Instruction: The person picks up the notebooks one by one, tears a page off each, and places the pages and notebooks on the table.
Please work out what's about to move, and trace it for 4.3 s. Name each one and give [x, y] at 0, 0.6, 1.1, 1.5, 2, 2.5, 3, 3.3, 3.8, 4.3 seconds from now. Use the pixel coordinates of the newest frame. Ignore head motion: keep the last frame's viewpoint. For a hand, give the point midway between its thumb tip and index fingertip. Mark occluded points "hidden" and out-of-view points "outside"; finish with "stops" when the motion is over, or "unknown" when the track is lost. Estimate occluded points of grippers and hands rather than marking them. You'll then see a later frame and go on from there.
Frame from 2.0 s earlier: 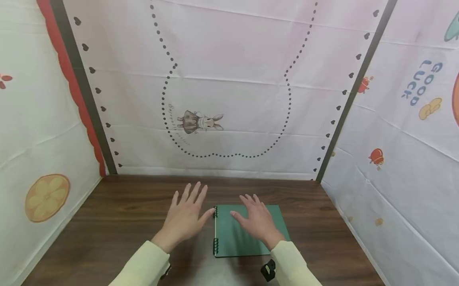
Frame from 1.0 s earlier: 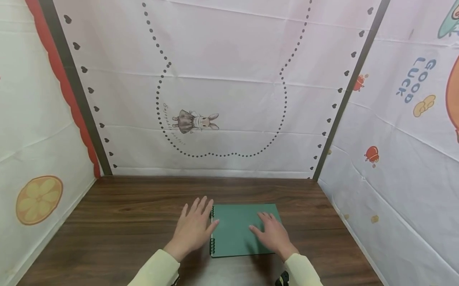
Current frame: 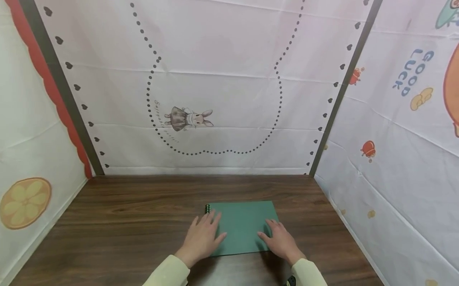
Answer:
left hand: [215, 222] [225, 238] [227, 243] [225, 248] [225, 248] [226, 246] [224, 246] [225, 246] [227, 241] [224, 230]

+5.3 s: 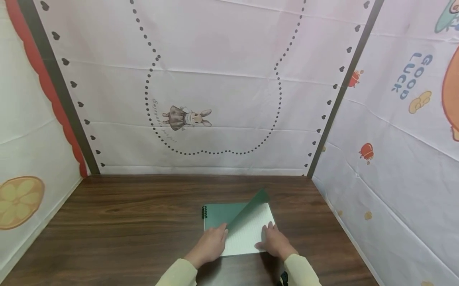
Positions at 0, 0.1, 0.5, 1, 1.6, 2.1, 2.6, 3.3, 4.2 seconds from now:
green spiral notebook: [240, 228] [240, 228] [239, 228] [239, 228] [237, 227] [236, 226] [234, 226] [231, 226] [221, 226]
left hand: [219, 227] [218, 227] [216, 224] [211, 221] [204, 220] [200, 222] [197, 226] [193, 240] [188, 240]

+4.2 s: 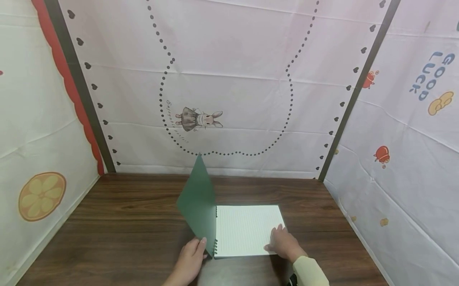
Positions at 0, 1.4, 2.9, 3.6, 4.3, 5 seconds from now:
green spiral notebook: [231, 226] [216, 228] [214, 231] stops
left hand: [199, 238] [185, 248] [185, 255] [187, 253] [189, 226] [195, 224]

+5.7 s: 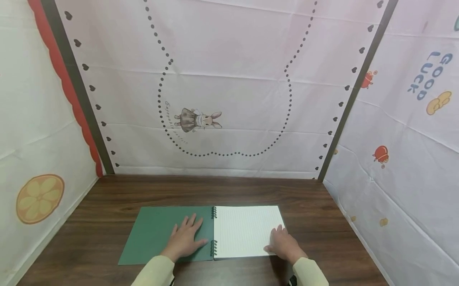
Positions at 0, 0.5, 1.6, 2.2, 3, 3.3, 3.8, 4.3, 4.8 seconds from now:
right hand: [261, 239] [259, 239] [272, 227] [269, 231] [262, 234] [266, 232] [269, 232] [267, 220] [272, 224]

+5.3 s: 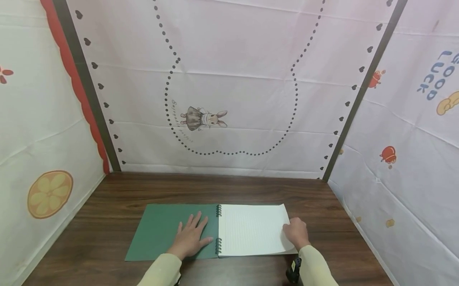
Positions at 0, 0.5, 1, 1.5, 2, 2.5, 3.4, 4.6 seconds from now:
green spiral notebook: hidden hidden hidden hidden hidden [219, 230] [208, 232] [208, 232]
white lined notebook page: [255, 229] [256, 230] [256, 230] [256, 230] [260, 236] [262, 236] [261, 231] [242, 235]
right hand: [279, 225] [279, 227] [281, 226] [281, 225] [283, 224] [284, 224] [283, 222] [263, 227]

